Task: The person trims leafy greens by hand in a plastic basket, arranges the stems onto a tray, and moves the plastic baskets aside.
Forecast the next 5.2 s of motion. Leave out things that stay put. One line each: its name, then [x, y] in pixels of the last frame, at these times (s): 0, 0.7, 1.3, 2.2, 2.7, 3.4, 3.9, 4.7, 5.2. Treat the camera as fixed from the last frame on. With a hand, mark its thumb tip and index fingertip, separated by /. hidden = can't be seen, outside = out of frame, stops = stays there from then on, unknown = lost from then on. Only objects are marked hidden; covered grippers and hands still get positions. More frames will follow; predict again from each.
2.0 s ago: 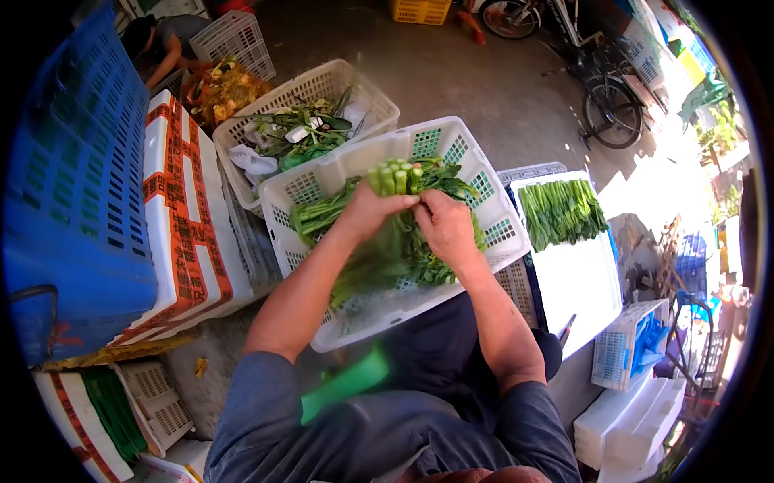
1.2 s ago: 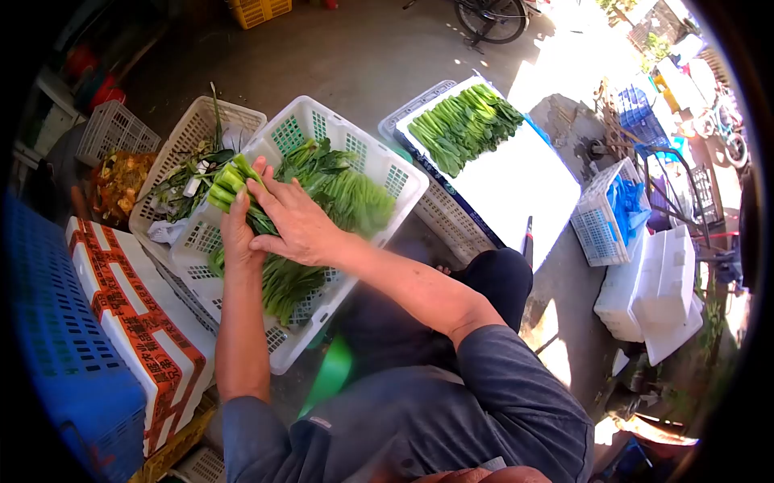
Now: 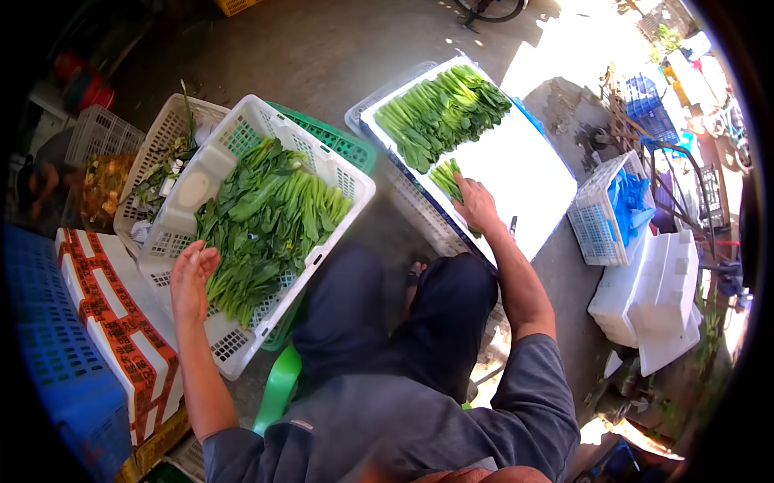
small bunch of leafy greens: [457, 191] [459, 188] [443, 206] stops
large bunch of leafy greens: [243, 286] [243, 286] [243, 286] [243, 290] [240, 282] [205, 247] [198, 255] [231, 249] [217, 231]
left hand: [193, 253]/[200, 242] [197, 264]/[195, 257] [177, 255]/[173, 245] [158, 250]/[156, 244] [158, 249]/[155, 244] [194, 266]/[176, 231] [183, 245]/[190, 220] [208, 230]/[223, 224] [186, 208]/[198, 204]
right hand: [455, 201]/[459, 173] [456, 198]/[466, 176] [306, 234]/[292, 208] [256, 300]/[213, 279] [247, 289]/[215, 273] [201, 265]/[200, 221] [190, 258]/[186, 203] [213, 217]/[225, 219] [194, 195]/[203, 201]

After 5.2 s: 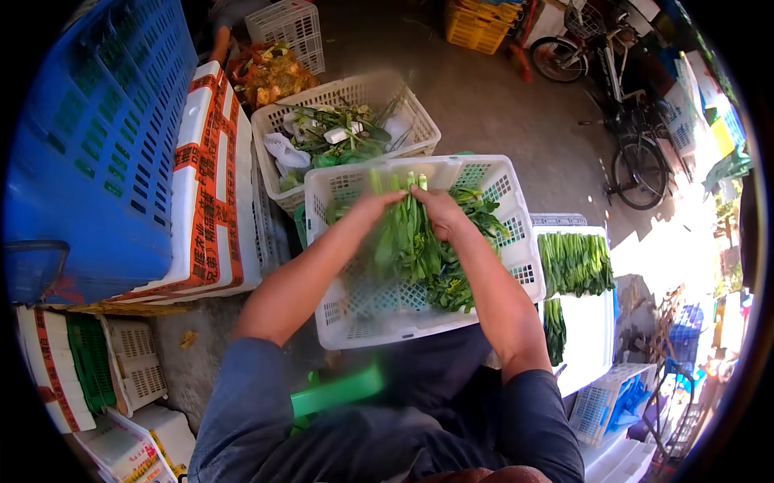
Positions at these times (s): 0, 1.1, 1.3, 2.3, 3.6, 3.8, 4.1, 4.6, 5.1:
large bunch of leafy greens: [404, 227] [452, 262] stops
left hand: [402, 189]/[407, 193] [457, 254]/[456, 225] [450, 248]/[450, 223] [454, 255]/[455, 227] [453, 253]/[455, 223] [452, 252]/[454, 224] [450, 255]/[454, 225] [449, 254]/[455, 226] [453, 251]/[452, 219]
right hand: [413, 185]/[407, 193] [470, 247]/[475, 228] [468, 245]/[472, 227] [465, 243]/[469, 222] [451, 259]/[468, 234] [454, 256]/[470, 232] [448, 259]/[465, 236] [451, 255]/[471, 235] [456, 253]/[472, 230]

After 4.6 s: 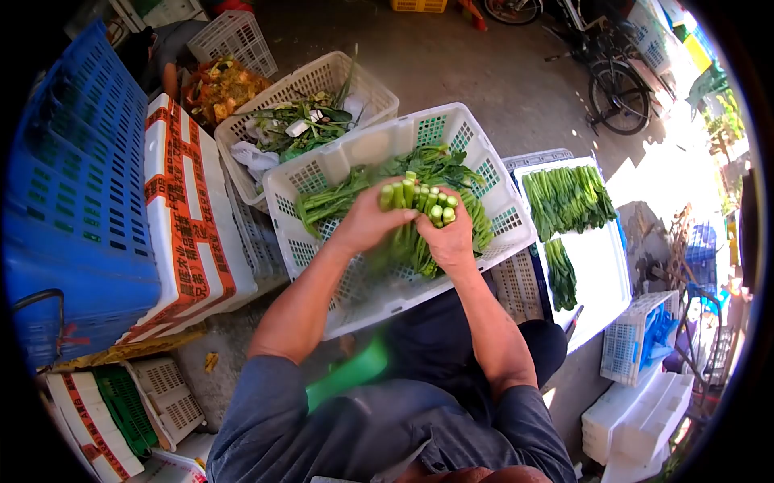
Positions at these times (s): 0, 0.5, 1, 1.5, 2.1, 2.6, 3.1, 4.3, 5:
large bunch of leafy greens: [416, 221] [416, 220] [420, 222] [420, 224] [415, 224] [416, 226] [408, 219] [440, 207] [601, 262]
left hand: [412, 214]/[414, 184] [416, 210]/[410, 178] [415, 215]/[410, 182] [420, 219]/[417, 181] [419, 207]/[419, 183] [422, 211]/[421, 189] [411, 196]/[411, 175] [389, 174]/[396, 166] [395, 179]/[398, 169]
right hand: [417, 215]/[434, 189] [422, 212]/[433, 185] [423, 213]/[430, 185] [425, 205]/[422, 179] [430, 190]/[443, 162] [441, 189]/[441, 172] [428, 185]/[436, 167] [441, 219]/[440, 183] [603, 271]/[621, 248]

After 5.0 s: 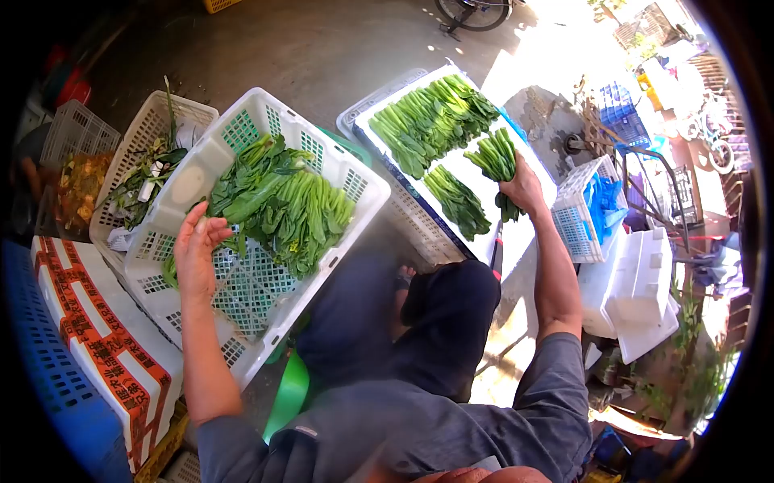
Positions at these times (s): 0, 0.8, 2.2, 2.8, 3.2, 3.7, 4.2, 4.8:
large bunch of leafy greens: [499, 170] [476, 183] [452, 202] stops
single leafy green stalk: hidden hidden hidden [204, 252] [219, 259] [203, 260] [199, 244] [199, 241]
left hand: [201, 220]/[207, 203] [207, 219]/[207, 205] [112, 238]/[116, 235] [181, 218]/[184, 215] [194, 218]/[199, 223] [172, 220]/[184, 219] [160, 215]/[171, 206] [159, 213]/[173, 203]
right hand: [504, 181]/[516, 148] [468, 174]/[479, 157] [190, 262]/[189, 260] [195, 231]/[206, 235] [205, 233]/[216, 236] [251, 210]/[257, 201] [198, 223]/[200, 216] [205, 214]/[210, 216]

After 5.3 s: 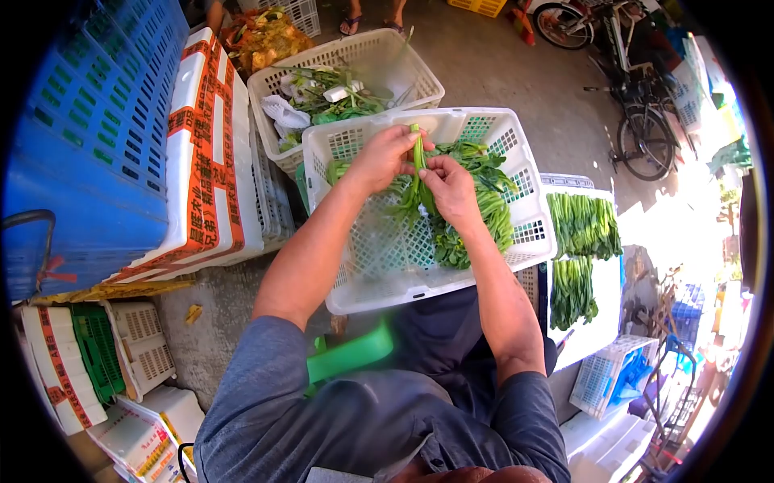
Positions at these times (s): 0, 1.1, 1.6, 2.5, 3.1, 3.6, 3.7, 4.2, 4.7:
bunch of thick-stemmed greens: [342, 173] [342, 173] [342, 173] [342, 173] [342, 173] [342, 173] [342, 173] [360, 172] [361, 181]
single leafy green stalk: [418, 176] [410, 181] [412, 183] [411, 176] [407, 169] [429, 228] [422, 239] [386, 225] [387, 227]
left hand: [415, 134]/[424, 135] [414, 137]/[414, 140] [417, 140]/[418, 144] [411, 134]/[406, 139] [395, 122]/[395, 128] [462, 219]/[451, 222] [458, 239]/[450, 238] [437, 264]/[442, 261] [433, 265]/[437, 264]
right hand: [425, 171]/[425, 171] [416, 186]/[421, 185] [423, 177]/[425, 171] [419, 195]/[422, 194] [423, 209]/[425, 208] [429, 61]/[448, 49] [389, 112]/[404, 103] [376, 194]/[373, 166] [381, 198]/[384, 182]

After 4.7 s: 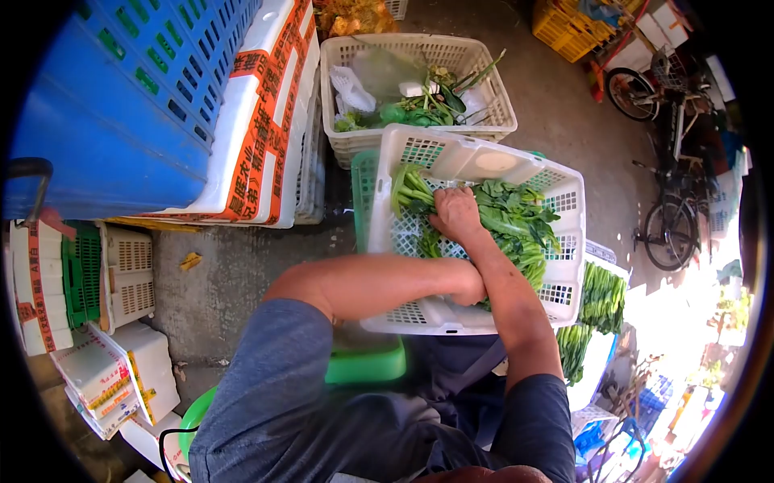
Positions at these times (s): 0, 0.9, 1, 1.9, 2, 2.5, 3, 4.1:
bunch of thick-stemmed greens: [429, 198] [552, 247] [538, 245] [515, 205] [507, 192] [507, 178] [531, 221] [538, 248]
left hand: [464, 299]/[467, 298] [537, 228]/[540, 198] [535, 233]/[540, 201] [512, 172]/[506, 159] [506, 159]/[497, 144] [493, 140]/[484, 121] [522, 205]/[527, 181] [536, 227]/[535, 212]
right hand: [434, 217]/[442, 202] [522, 256]/[538, 240] [501, 256]/[525, 234] [478, 272]/[497, 262] [462, 270]/[473, 261] [392, 211]/[401, 205] [511, 265]/[511, 256] [514, 244]/[530, 241]

